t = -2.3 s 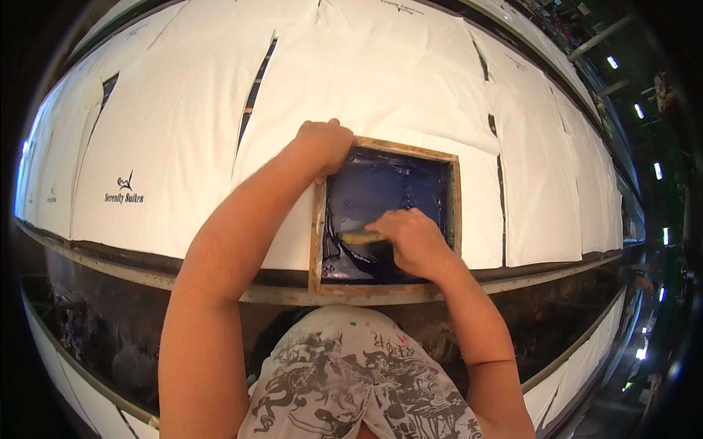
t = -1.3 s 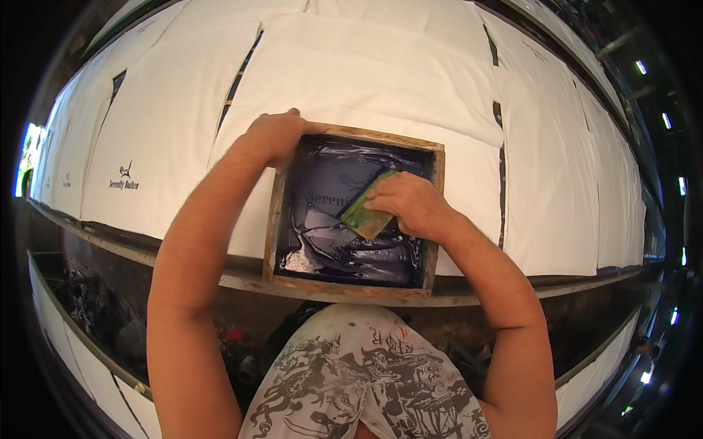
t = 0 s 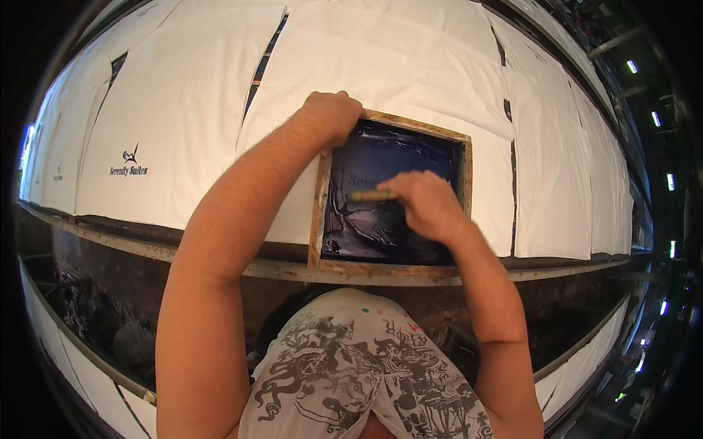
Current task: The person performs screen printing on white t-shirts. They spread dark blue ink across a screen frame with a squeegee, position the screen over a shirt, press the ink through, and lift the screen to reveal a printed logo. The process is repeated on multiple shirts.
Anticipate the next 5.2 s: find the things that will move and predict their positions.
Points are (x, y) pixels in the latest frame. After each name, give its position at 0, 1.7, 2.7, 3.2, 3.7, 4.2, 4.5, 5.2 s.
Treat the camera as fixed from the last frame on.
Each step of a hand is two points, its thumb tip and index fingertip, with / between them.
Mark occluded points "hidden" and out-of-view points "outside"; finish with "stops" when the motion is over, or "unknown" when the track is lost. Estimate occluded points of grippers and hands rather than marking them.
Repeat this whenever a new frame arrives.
wooden screen printing frame: (393, 195) (378, 189) (404, 196) stops
green squeegee: (376, 195) (406, 255) (425, 260) (435, 263) stops
white shirt fabric: (551, 165) (551, 165) (551, 165) (551, 165) (541, 194) stops
left hand: (320, 149)/(361, 118) (304, 147)/(351, 110) (499, 220)/(505, 224) (535, 259)/(538, 258) (537, 260)/(537, 256) (545, 255)/(548, 253) (544, 260)/(545, 258) (532, 259)/(538, 254)
right hand: (409, 199)/(384, 185) (393, 279)/(400, 255) (515, 341)/(518, 337) (545, 311)/(548, 311) (563, 265)/(567, 264) (562, 257)/(564, 259) (563, 259)/(565, 261) (567, 261)/(569, 262)

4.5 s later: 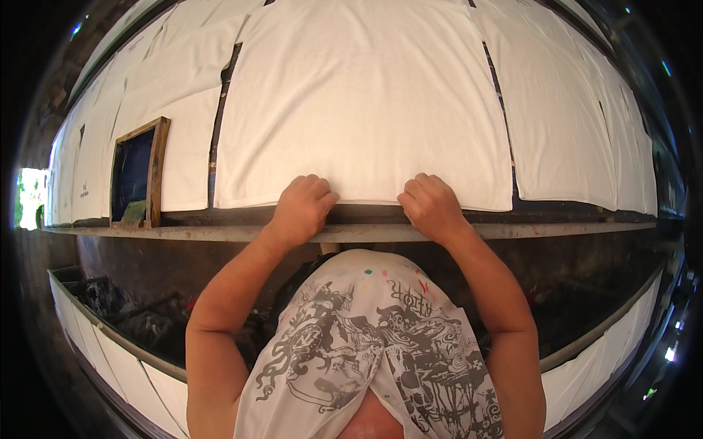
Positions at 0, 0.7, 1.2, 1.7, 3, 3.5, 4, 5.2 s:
white shirt fabric: (362, 104) (360, 107) (356, 109) (354, 103) (372, 102) (380, 100) (359, 98) (358, 99)
left hand: (328, 204)/(331, 201) (297, 203)/(297, 195) (233, 192)/(214, 178) (228, 199)/(213, 174) (355, 210)/(380, 187) (364, 206)/(385, 176) (421, 195)/(433, 157) (377, 146)/(366, 112)
right hand: (408, 203)/(413, 206) (430, 207)/(437, 207) (414, 207)/(416, 206) (416, 208)/(419, 211) (495, 190)/(508, 186) (503, 192)/(510, 181) (509, 200)/(521, 175) (519, 197)/(527, 182)

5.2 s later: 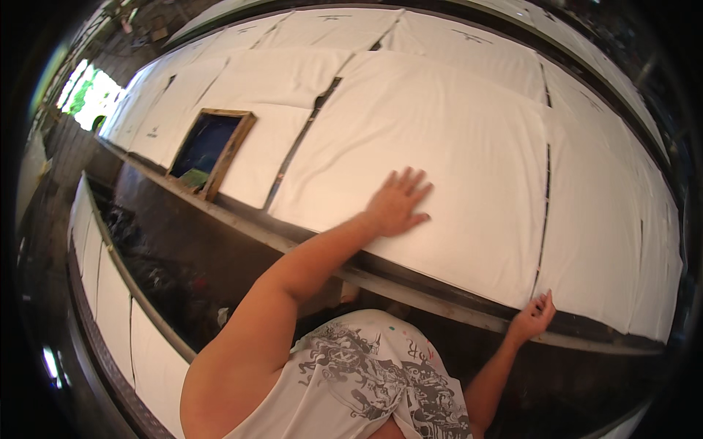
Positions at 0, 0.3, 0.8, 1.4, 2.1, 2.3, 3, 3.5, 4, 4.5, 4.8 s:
green squeegee: (193, 179) (193, 179) (193, 179) (193, 179) (193, 179) (193, 179) (212, 188) (223, 170) (234, 168) (249, 146) (260, 171)
white shirt fabric: (423, 170) (420, 166) (383, 139) stops
left hand: (426, 217)/(426, 184) (355, 195)/(346, 166) (330, 207)/(339, 186) (238, 191)/(236, 189) (189, 156)/(189, 144) (194, 161)/(195, 147) stops
right hand: (536, 301)/(549, 289) (546, 300)/(554, 290) (448, 247)/(453, 234) (337, 183)/(334, 183) (240, 193)/(243, 178) (235, 196)/(244, 178) (205, 201)/(203, 184) (211, 160)/(208, 155) (210, 161)/(205, 151) (220, 137)/(214, 132) (228, 149)/(217, 148)

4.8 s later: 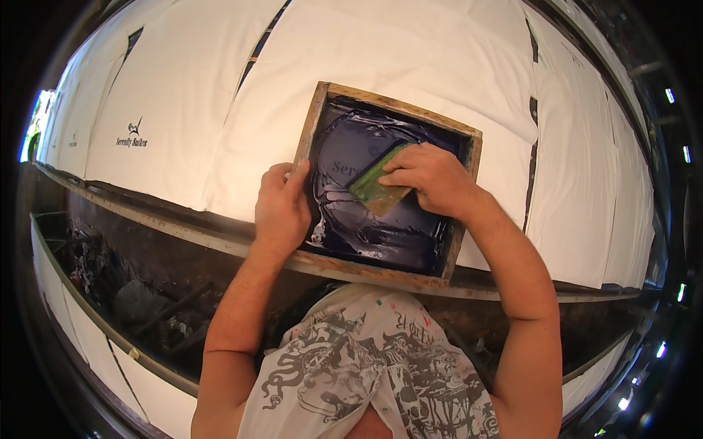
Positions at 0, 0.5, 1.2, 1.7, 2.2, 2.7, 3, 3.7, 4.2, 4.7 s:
wooden screen printing frame: (384, 184) (386, 185) (383, 188) (454, 210) (539, 265) (551, 257) (574, 246) (570, 247) (568, 245) (572, 250)
green squeegee: (386, 181) (401, 226) (577, 290) stops
left hand: (298, 191)/(307, 162) (299, 188)/(305, 161) (295, 196)/(301, 180) (335, 217)/(339, 209) (392, 267)/(394, 256) (460, 243)/(466, 231) (530, 248)/(538, 240) (535, 257)/(540, 251) stops
right hand: (413, 182)/(386, 180) (421, 243)/(405, 224) (436, 264)/(462, 230) (485, 304)/(507, 261) (528, 325)/(542, 289) (552, 315)/(565, 286) (582, 297)/(588, 275) (581, 293)/(584, 275) stops

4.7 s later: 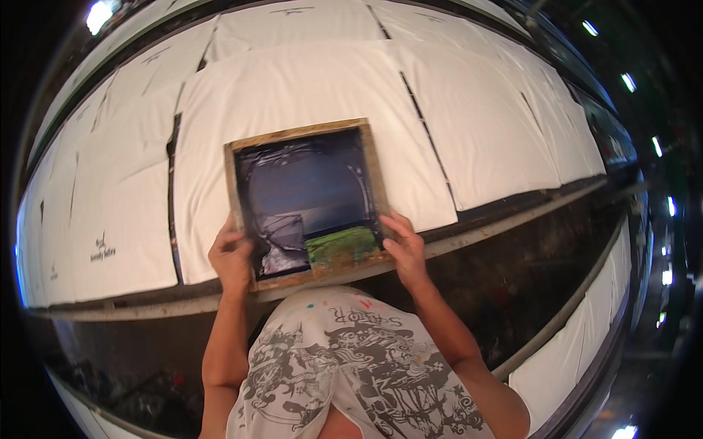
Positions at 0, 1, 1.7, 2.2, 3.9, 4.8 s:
green squeegee: (344, 250) (344, 250) (335, 240) (342, 249) (300, 193) (337, 231)
left hand: (250, 243)/(245, 235) (257, 241)/(250, 234) (240, 230)/(240, 193) (243, 234)/(242, 199) (243, 239)/(243, 204) (231, 199)/(242, 177)
right hand: (384, 243)/(383, 217) (390, 240)/(389, 213) (360, 247)/(340, 236) (362, 258)/(339, 249) (316, 188)/(299, 193) (354, 234)/(338, 224)

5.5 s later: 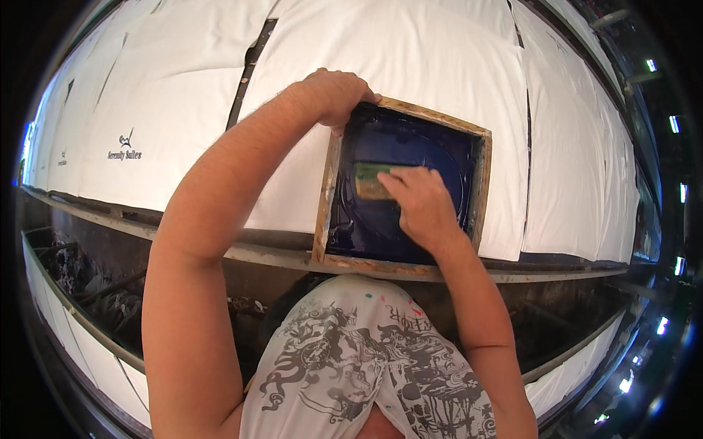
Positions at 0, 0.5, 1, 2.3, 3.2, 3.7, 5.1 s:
green squeegee: (384, 181) (429, 142) (412, 197) (428, 193) (387, 204) (404, 140) (411, 173)
right hand: (406, 194)/(386, 175) (451, 157)/(433, 142) (437, 198)/(416, 186) (446, 205)/(429, 187) (408, 216)/(388, 197) (426, 150)/(408, 137) (437, 177)/(415, 165)

